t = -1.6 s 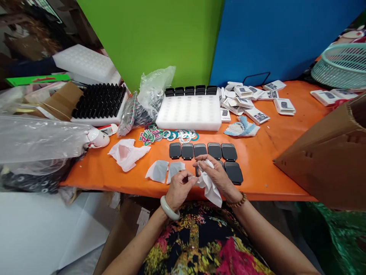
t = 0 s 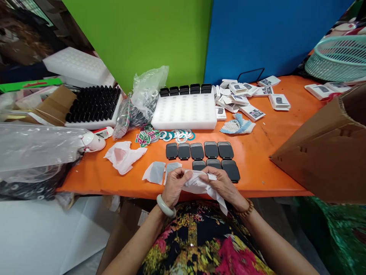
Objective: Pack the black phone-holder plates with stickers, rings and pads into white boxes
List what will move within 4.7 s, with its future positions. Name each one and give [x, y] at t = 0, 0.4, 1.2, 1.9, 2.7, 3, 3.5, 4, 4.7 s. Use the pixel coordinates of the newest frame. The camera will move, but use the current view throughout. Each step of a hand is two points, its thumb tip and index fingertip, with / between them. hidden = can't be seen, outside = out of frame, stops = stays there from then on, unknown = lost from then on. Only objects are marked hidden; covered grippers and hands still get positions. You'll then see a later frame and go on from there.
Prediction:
black phone-holder plate: [198, 165] [198, 165] [197, 174] [201, 172] hidden hidden [194, 181] [192, 180] [192, 178]
thin white sleeve: [196, 183] [192, 199] [190, 191] [196, 185] [200, 181] [203, 179] [195, 174] [194, 172] [192, 178]
thin white sleeve: [220, 201] [224, 208] [218, 180] [222, 192] [225, 201] [217, 197] [218, 197] [216, 196] [211, 201]
left hand: [193, 171]/[188, 179] [196, 186]/[190, 189] [186, 191]/[188, 193] [191, 183]/[194, 187] [198, 181]/[199, 183] [199, 178]/[199, 181] [188, 168]/[189, 173] [182, 170]/[183, 168] [196, 179]/[194, 180]
right hand: [200, 176]/[202, 181] [202, 186]/[207, 194] [202, 175]/[200, 164] [206, 171]/[213, 166] [207, 178]/[208, 178] [201, 184]/[198, 171] [205, 167]/[203, 172] [203, 165]/[204, 173] [195, 183]/[192, 174]

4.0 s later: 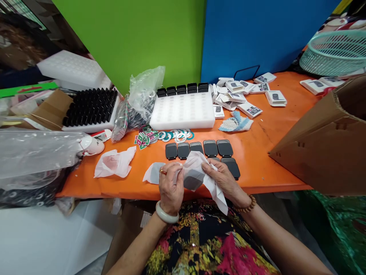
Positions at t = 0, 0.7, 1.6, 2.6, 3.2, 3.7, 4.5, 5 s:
black phone-holder plate: [193, 180] [192, 177] [191, 173] hidden hidden [195, 167] stops
thin white sleeve: [194, 171] [192, 177] [190, 173] [197, 163] stops
thin white sleeve: [217, 194] [212, 199] [204, 184] [211, 187] [202, 184] [205, 191] stops
left hand: [182, 170]/[183, 168] [197, 179]/[194, 179] [190, 187]/[188, 192] [193, 166]/[188, 171] [194, 165]/[190, 174] [198, 168]/[194, 180] [198, 183]/[199, 187] [201, 181]/[203, 185]
right hand: [203, 164]/[204, 171] [195, 182]/[192, 173] [194, 166]/[193, 163] [211, 168]/[209, 166] [208, 173]/[213, 180] [212, 179]/[217, 191] [217, 172]/[218, 164] [221, 162]/[222, 160]

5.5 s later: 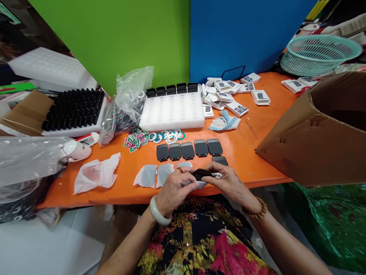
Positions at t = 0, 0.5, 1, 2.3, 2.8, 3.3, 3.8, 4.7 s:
black phone-holder plate: [201, 174] [199, 176] [197, 177] [194, 179] [202, 172] hidden hidden hidden
thin white sleeve: [198, 184] [201, 178] [196, 172] [193, 178] [202, 172] [205, 167] stops
thin white sleeve: [217, 175] [217, 176] hidden hidden hidden [209, 168] [199, 178] [198, 173]
left hand: [197, 183]/[199, 186] [198, 180]/[197, 185] [186, 175]/[183, 170] [193, 170]/[193, 169] [194, 182]/[194, 175] [196, 170]/[195, 168] [198, 170]/[193, 172] [197, 175]/[191, 169]
right hand: [202, 177]/[205, 177] [200, 183]/[200, 164] [204, 160]/[202, 165] [196, 175]/[193, 171] [203, 165]/[200, 162] [210, 152]/[198, 155] [202, 163]/[190, 161] [200, 170]/[202, 169]

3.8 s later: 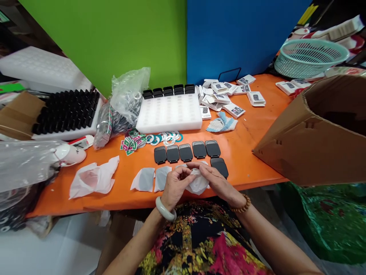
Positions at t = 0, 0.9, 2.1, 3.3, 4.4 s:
black phone-holder plate: [219, 167] [219, 167] [220, 166] [232, 179] [211, 185]
thin white sleeve: [198, 182] [197, 177] [211, 195] [211, 184] [207, 175]
left hand: [196, 174]/[192, 176] [195, 179]/[190, 172] [204, 199]/[204, 201] [214, 186]/[216, 189] [206, 182]/[204, 178]
right hand: [200, 166]/[189, 165] [199, 173]/[201, 172] [219, 173]/[216, 159] [218, 181]/[222, 176] [221, 161]/[219, 155]

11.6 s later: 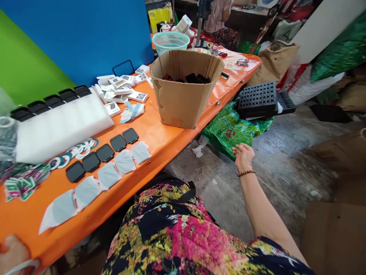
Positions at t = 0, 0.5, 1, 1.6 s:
right hand: [237, 144]/[241, 144] [166, 146]/[165, 144] [149, 141]/[150, 138] [147, 143]/[149, 141]

